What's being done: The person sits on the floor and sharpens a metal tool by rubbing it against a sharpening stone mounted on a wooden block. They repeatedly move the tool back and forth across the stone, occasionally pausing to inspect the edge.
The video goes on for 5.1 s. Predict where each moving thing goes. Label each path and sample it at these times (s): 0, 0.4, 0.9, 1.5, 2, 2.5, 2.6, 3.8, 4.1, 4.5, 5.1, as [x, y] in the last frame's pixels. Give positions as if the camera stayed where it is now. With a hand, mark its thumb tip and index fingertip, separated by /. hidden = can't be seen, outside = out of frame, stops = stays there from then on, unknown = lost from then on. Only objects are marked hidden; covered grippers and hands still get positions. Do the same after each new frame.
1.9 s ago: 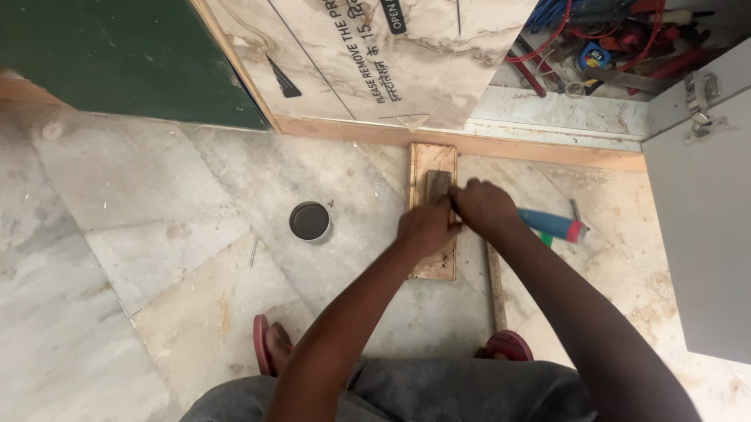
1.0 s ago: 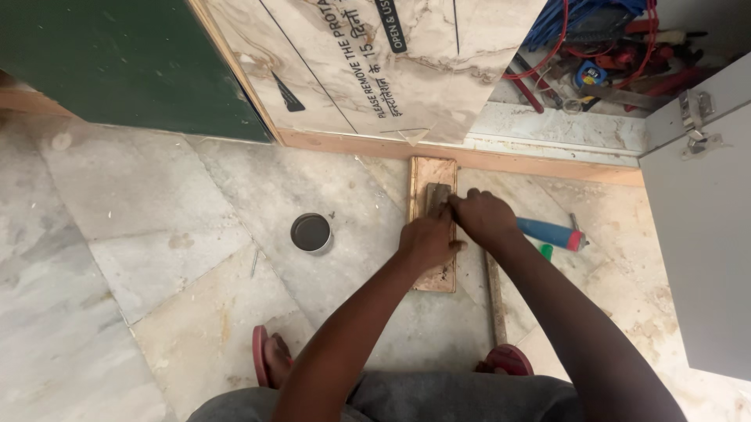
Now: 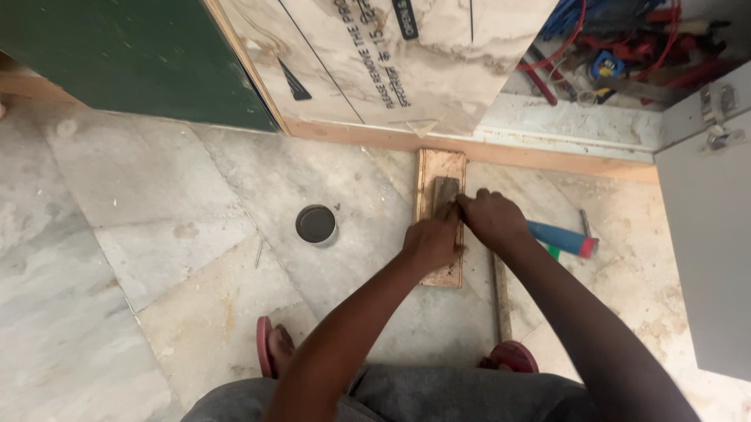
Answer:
chisel with blue and red handle: [541, 233] [547, 262] [544, 264] [539, 241] [545, 240] [541, 241] [538, 221] [549, 255] [537, 230] [548, 265] [542, 233]
left hand: [466, 252]/[457, 207] [461, 281]/[454, 233] [460, 283]/[450, 229] [464, 261]/[453, 209] [464, 261]/[456, 209] [461, 268]/[450, 213] [467, 246]/[455, 192] [458, 275]/[453, 230] [462, 245]/[451, 206] [453, 280]/[449, 229] [463, 252]/[455, 213]
right hand: [463, 212]/[463, 205] [464, 239]/[460, 226] [460, 241]/[458, 230] [462, 219]/[460, 207] [463, 220]/[463, 211] [461, 222]/[459, 213] [461, 204]/[462, 196] [459, 234]/[459, 226] [457, 209]/[458, 200] [459, 240]/[456, 223] [462, 213]/[463, 205]

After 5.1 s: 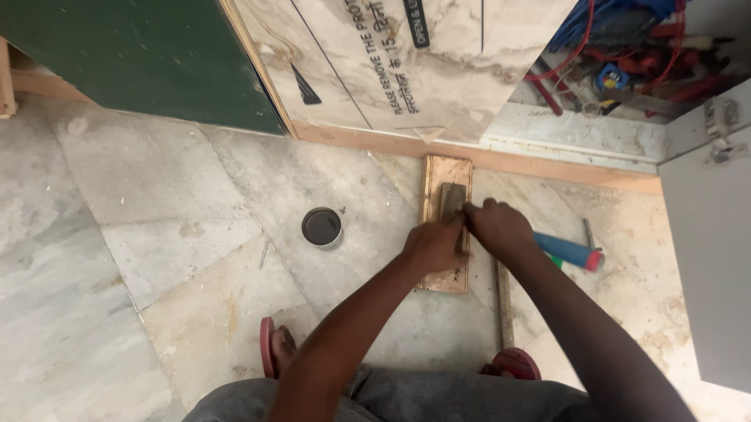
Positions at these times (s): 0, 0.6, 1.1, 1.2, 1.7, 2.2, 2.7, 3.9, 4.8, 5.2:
chisel with blue and red handle: [548, 244] [544, 235] [544, 231] [549, 238] [546, 236] [547, 241] [547, 226] hidden [572, 329] [390, 272]
left hand: [469, 260]/[462, 222] [474, 249]/[462, 216] [472, 249]/[464, 212] [473, 255]/[464, 223] [473, 252]/[463, 220] [467, 259]/[460, 223] [472, 235]/[465, 198] [397, 250]/[397, 248] [387, 264]/[384, 257] [196, 243]/[200, 223]
right hand: [469, 221]/[470, 213] [469, 213]/[469, 206] [469, 211]/[469, 207] [472, 217]/[473, 209] [471, 218]/[470, 210] [468, 217]/[467, 211] [478, 204]/[478, 199] [493, 266]/[488, 260] [483, 310]/[486, 297] [391, 288]/[394, 263]

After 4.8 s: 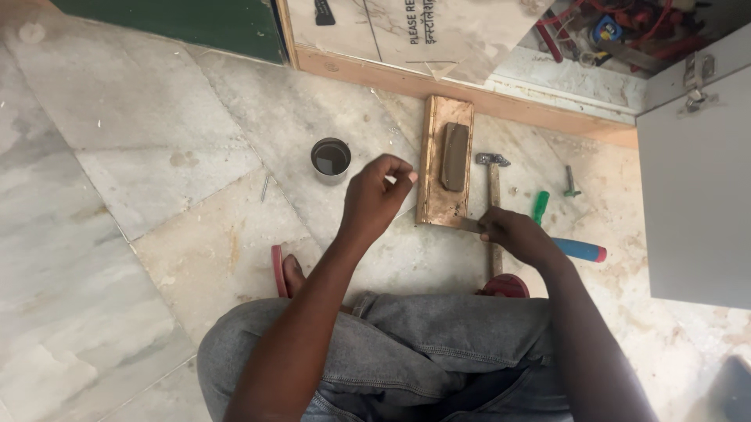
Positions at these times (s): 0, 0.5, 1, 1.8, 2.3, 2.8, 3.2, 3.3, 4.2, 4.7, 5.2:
chisel with blue and red handle: [561, 246] [404, 194] [394, 188] [380, 178] [544, 215] [541, 192] hidden hidden hidden [500, 177] [523, 199]
left hand: [414, 175]/[408, 171] [257, 112]/[254, 95] [316, 136]/[322, 133] [304, 114]/[309, 103] [314, 94]/[320, 90] [325, 105]/[329, 103] [467, 161]/[460, 151] [462, 174]/[452, 160] [309, 228]/[279, 192] [411, 212]/[396, 164] [441, 223]/[433, 181]
right hand: [482, 236]/[483, 225] [404, 209]/[407, 186] [409, 187]/[417, 183] [384, 193]/[382, 172] [473, 170]/[477, 144] [483, 157]/[479, 135] [355, 110]/[341, 97] [321, 110]/[306, 96] [250, 130]/[235, 106] [426, 165]/[424, 141] [441, 187]/[437, 173]

